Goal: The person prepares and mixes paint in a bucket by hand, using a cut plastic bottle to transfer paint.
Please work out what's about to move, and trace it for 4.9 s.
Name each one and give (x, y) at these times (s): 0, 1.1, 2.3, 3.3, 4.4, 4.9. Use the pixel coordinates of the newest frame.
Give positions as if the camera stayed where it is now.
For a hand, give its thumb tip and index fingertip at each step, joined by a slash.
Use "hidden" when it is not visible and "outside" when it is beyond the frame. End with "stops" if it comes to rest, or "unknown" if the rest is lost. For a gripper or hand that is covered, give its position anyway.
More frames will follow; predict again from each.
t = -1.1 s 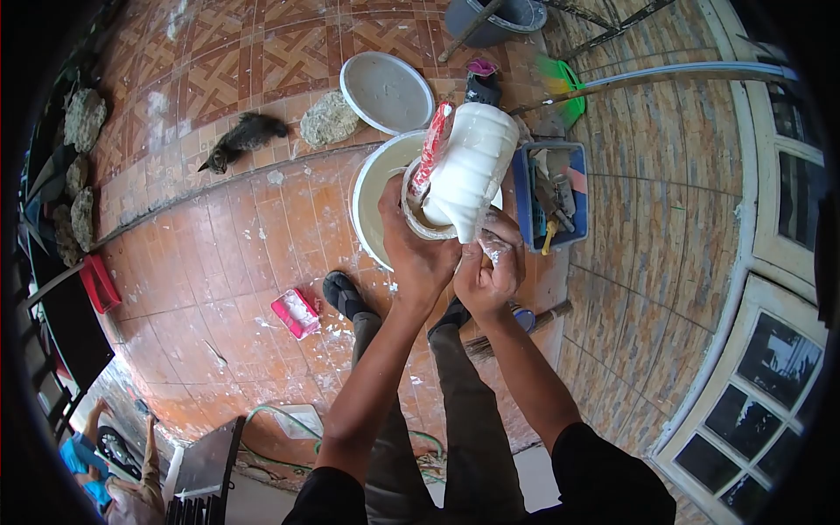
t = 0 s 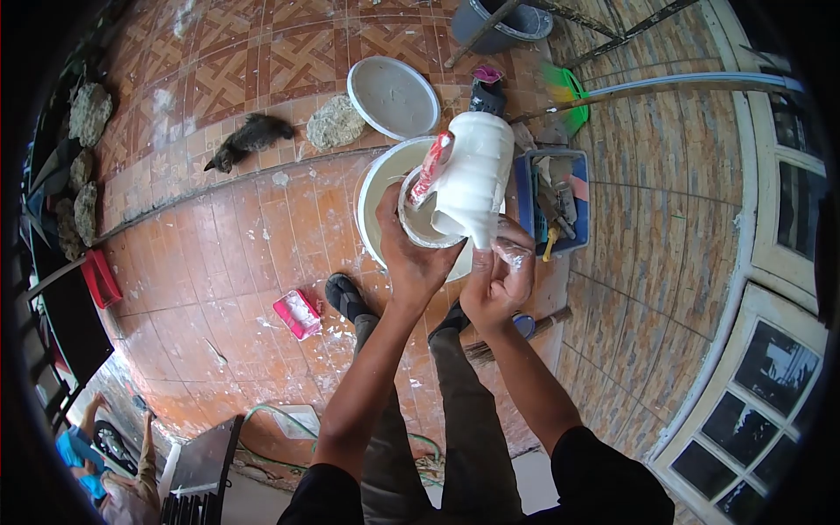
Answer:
cut plastic bottle scoop: (472, 173) (479, 236) (411, 183) (438, 171) (446, 174) (433, 219)
small white paint container: (425, 217) (366, 298) (325, 310) (320, 304) (324, 308) (338, 317)
red-handled paintbrush: (430, 168) (351, 285) (294, 310) (293, 305) (309, 309) (322, 312)
left hand: (471, 228)/(400, 179) (388, 319)/(334, 282) (352, 317)/(299, 307) (346, 312)/(293, 302) (351, 318)/(295, 302) (363, 334)/(310, 309)
right hand: (483, 240)/(489, 239) (500, 247)/(498, 251) (421, 198)/(424, 199) (419, 186)/(419, 185) (429, 191)/(428, 191) (452, 227)/(453, 226)

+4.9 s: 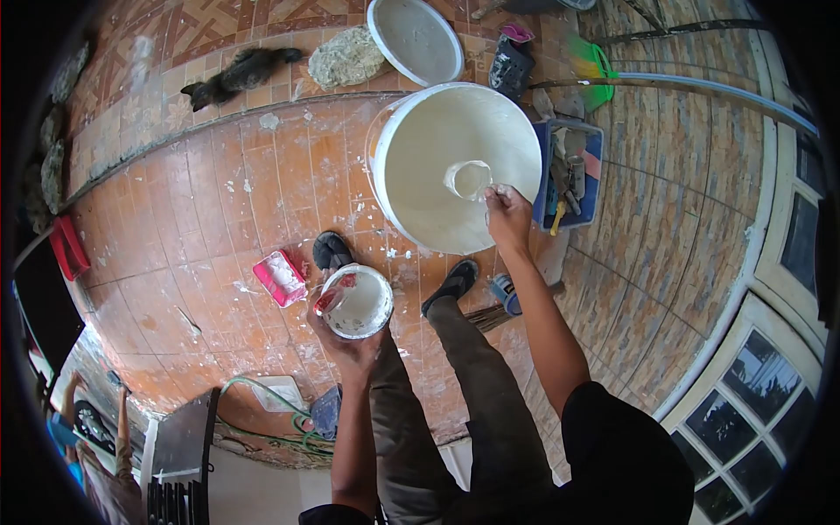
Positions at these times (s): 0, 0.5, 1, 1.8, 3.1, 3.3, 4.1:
cut plastic bottle scoop: (469, 180) (498, 206) stops
small white paint container: (356, 301) (409, 303) (428, 297) (445, 286) (407, 307) (348, 306) (223, 344)
red-handled paintbrush: (333, 294) (380, 294) (394, 288) (412, 268) (358, 301) (297, 313) (177, 369)
round white bucket lid: (415, 39) (415, 39) (415, 39) (415, 39) (415, 39) (415, 39) (458, 38)
left hand: (391, 323)/(316, 288) (441, 324)/(372, 290) (456, 312)/(391, 284) (478, 310)/(397, 269) (443, 323)/(364, 290) (396, 322)/(299, 295) (260, 341)/(184, 354)
right hand: (487, 191)/(487, 190) (521, 223)/(519, 228) (526, 221)/(523, 224) (527, 223)/(526, 223) (551, 220)/(547, 220) (500, 139)/(502, 127) (492, 21)/(491, 19)

